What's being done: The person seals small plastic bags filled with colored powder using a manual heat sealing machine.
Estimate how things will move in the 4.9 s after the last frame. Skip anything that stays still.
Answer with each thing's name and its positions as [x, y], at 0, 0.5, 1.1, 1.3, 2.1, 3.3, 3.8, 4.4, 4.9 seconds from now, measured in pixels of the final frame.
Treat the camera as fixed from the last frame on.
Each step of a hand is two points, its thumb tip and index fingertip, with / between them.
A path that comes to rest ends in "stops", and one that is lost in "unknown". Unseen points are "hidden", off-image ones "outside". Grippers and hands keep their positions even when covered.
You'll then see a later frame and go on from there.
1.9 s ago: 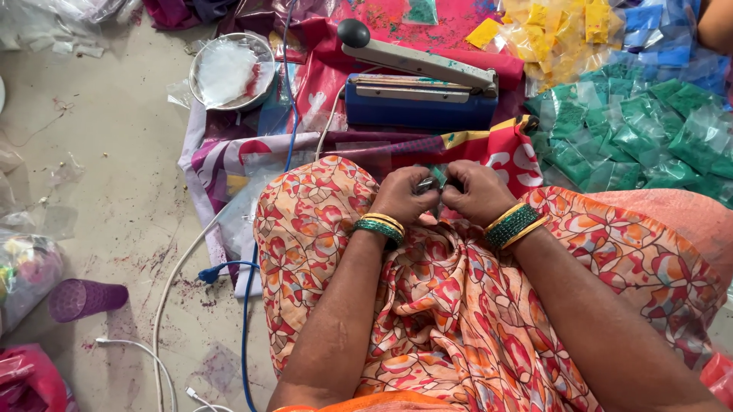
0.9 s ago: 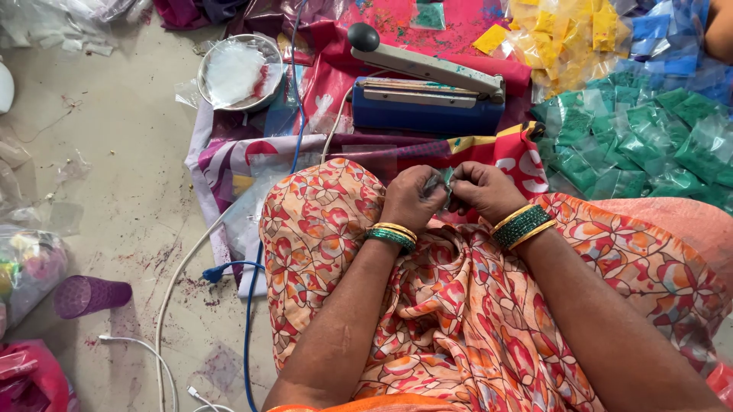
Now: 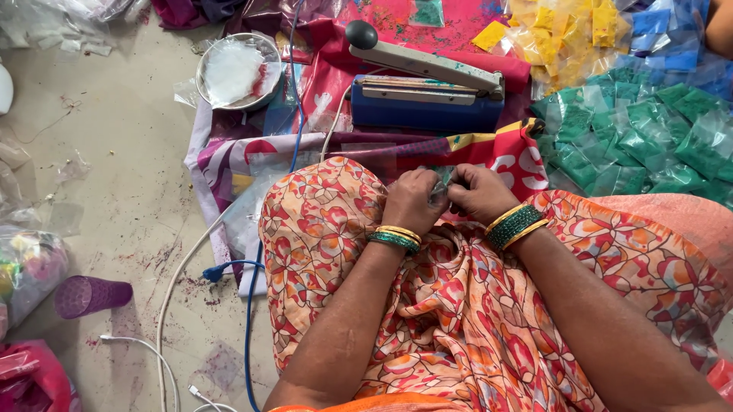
left hand: [445, 192]/[435, 183] [431, 187]/[423, 179] [434, 189]/[424, 177] [436, 184]/[423, 178] [440, 184]/[425, 182] [427, 191]/[421, 187] [431, 178]/[430, 176] [430, 182]/[428, 186] [416, 155]/[422, 157]
right hand: [448, 191]/[446, 190] [452, 182]/[449, 180] [449, 188]/[459, 180] [450, 186]/[459, 184] [447, 182]/[448, 185] [445, 188]/[444, 186] [458, 173]/[443, 169] [446, 210]/[443, 181] [452, 192]/[456, 173]

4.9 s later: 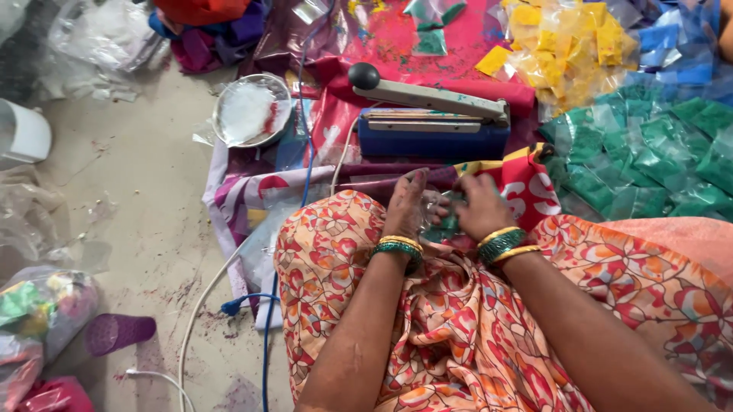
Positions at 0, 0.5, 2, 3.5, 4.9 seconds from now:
small plastic packet of green powder: [457, 200] [468, 203] hidden [462, 190] [472, 166]
small clear plastic bag: [432, 209] [433, 209] [428, 200] [428, 206] [443, 197]
left hand: [419, 173]/[426, 173] [424, 196]/[430, 162] [434, 212]/[446, 171] [410, 192]/[430, 172] [447, 226]/[448, 176]
right hand: [457, 206]/[460, 187] [445, 221]/[445, 206] [501, 146]/[486, 151] [473, 181]/[468, 179] [483, 176]/[482, 165]

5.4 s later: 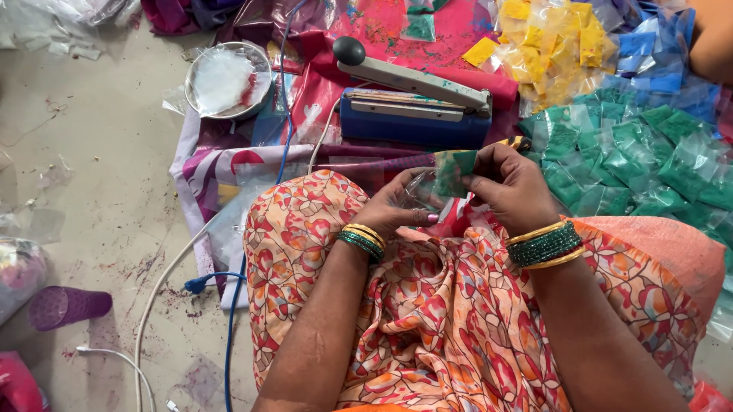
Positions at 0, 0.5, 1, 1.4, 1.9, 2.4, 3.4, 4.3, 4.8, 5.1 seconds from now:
small plastic packet of green powder: [456, 171] [451, 173] [445, 179] [438, 184] [435, 190] [430, 192] [425, 194] [413, 190] [409, 188] [406, 189]
small clear plastic bag: [426, 191] [428, 194] [428, 203] [422, 205] [422, 206] [419, 207] [418, 206] [414, 205] stops
left hand: [431, 218]/[433, 170] [431, 218]/[432, 173] [418, 190]/[429, 174] [409, 172]/[431, 176] [404, 166]/[416, 180] [395, 159]/[404, 177] [395, 158]/[406, 176] [386, 154]/[398, 176] [382, 153]/[391, 177] [379, 148]/[394, 170]
right hand: [466, 180]/[470, 167] [461, 184]/[463, 173] [457, 190]/[459, 185] [449, 195]/[452, 192] [445, 204]/[451, 202] [444, 207]/[450, 208] [438, 206]/[448, 199] [427, 206]/[436, 198] [424, 205]/[426, 182] [419, 206]/[424, 192]

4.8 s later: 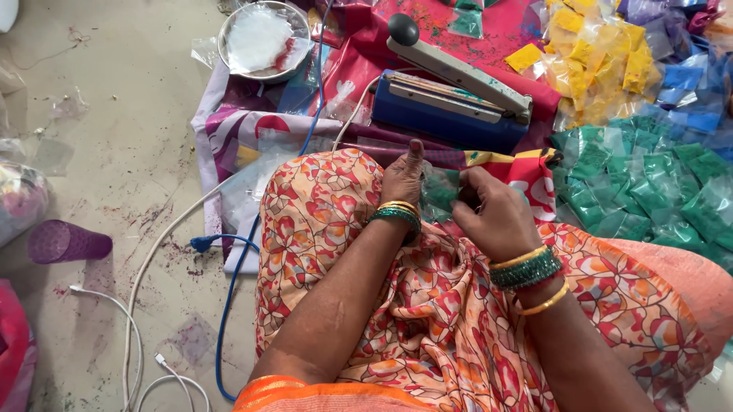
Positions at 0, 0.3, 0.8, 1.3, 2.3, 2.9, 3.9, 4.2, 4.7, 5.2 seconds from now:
small plastic packet of green powder: [444, 183] [441, 183] [441, 177] [441, 180] [448, 189] [445, 185] [432, 175] stops
right hand: [456, 202]/[463, 179] [453, 202]/[459, 190] [454, 197]/[465, 195] [450, 202]/[463, 200] [455, 211]/[456, 197] [450, 206]/[458, 193] [449, 196]/[455, 185] [452, 199]/[456, 193] [450, 196]/[452, 187] [450, 193]/[450, 186]

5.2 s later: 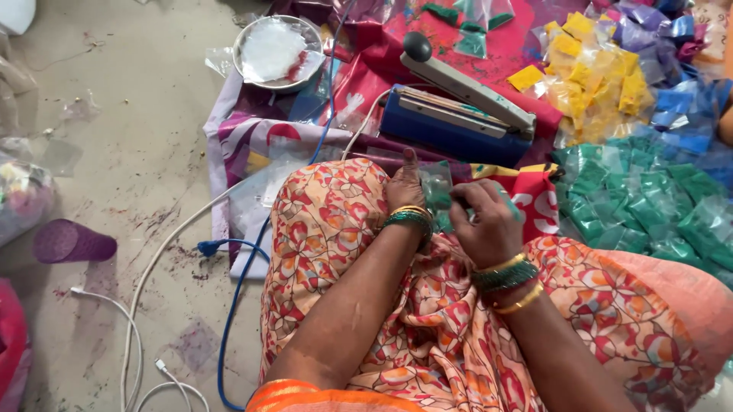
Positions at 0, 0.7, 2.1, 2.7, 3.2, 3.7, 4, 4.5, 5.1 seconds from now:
small clear plastic bag: [436, 208] [442, 201] [448, 199] [453, 195] [457, 194] [454, 197] [455, 197] [456, 198] [460, 192]
left hand: [409, 149]/[428, 171] [410, 147]/[422, 176] [408, 150]/[427, 174] [412, 150]/[431, 176] [416, 149]/[431, 179] [415, 152]/[433, 177] [415, 150]/[432, 177] [419, 152]/[435, 178] [424, 148]/[441, 172]
right hand: [454, 200]/[455, 193] [463, 191]/[462, 180] [455, 191]/[445, 186] [468, 180]/[456, 179] [468, 182]/[460, 182] [474, 193]/[464, 183] [467, 192]/[461, 185] [472, 187]/[463, 180] [467, 189]/[458, 172]

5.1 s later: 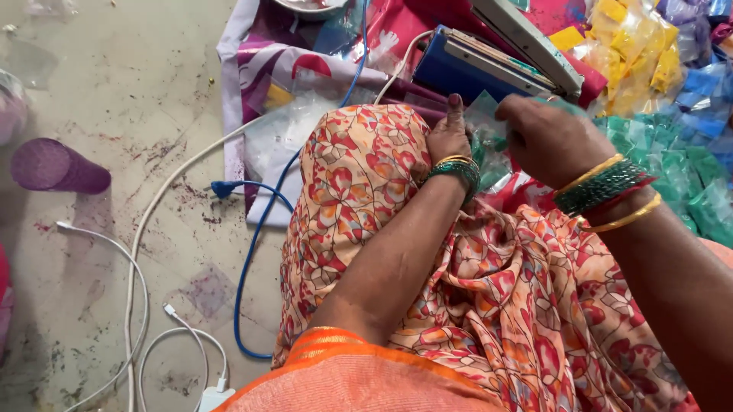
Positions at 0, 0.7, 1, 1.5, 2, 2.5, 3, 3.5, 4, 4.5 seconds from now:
small plastic packet of green powder: [486, 114] [487, 124] [496, 113] [491, 117] [484, 119] [511, 115] [516, 129] [507, 166] [504, 168] [524, 166]
small clear plastic bag: [482, 149] [479, 156] [477, 151] [476, 154] [473, 152] [473, 152] [461, 149] [459, 152] [462, 152] [497, 165]
left hand: [453, 96]/[464, 126] [448, 94]/[453, 127] [444, 94]/[454, 125] [446, 91]/[456, 125] [447, 93]/[458, 125] [440, 91]/[452, 121] [435, 96]/[446, 123] [438, 100]/[445, 130] [441, 105]/[445, 130] [496, 157]/[490, 155]
right hand: [508, 137]/[504, 118] [509, 129]/[508, 116] [516, 134]/[524, 111] [514, 125]/[517, 114] [507, 128]/[503, 125] [528, 134]/[533, 118] [537, 143]/[544, 128] [526, 168]/[544, 127] [513, 169]/[516, 169] [548, 174]/[548, 169]

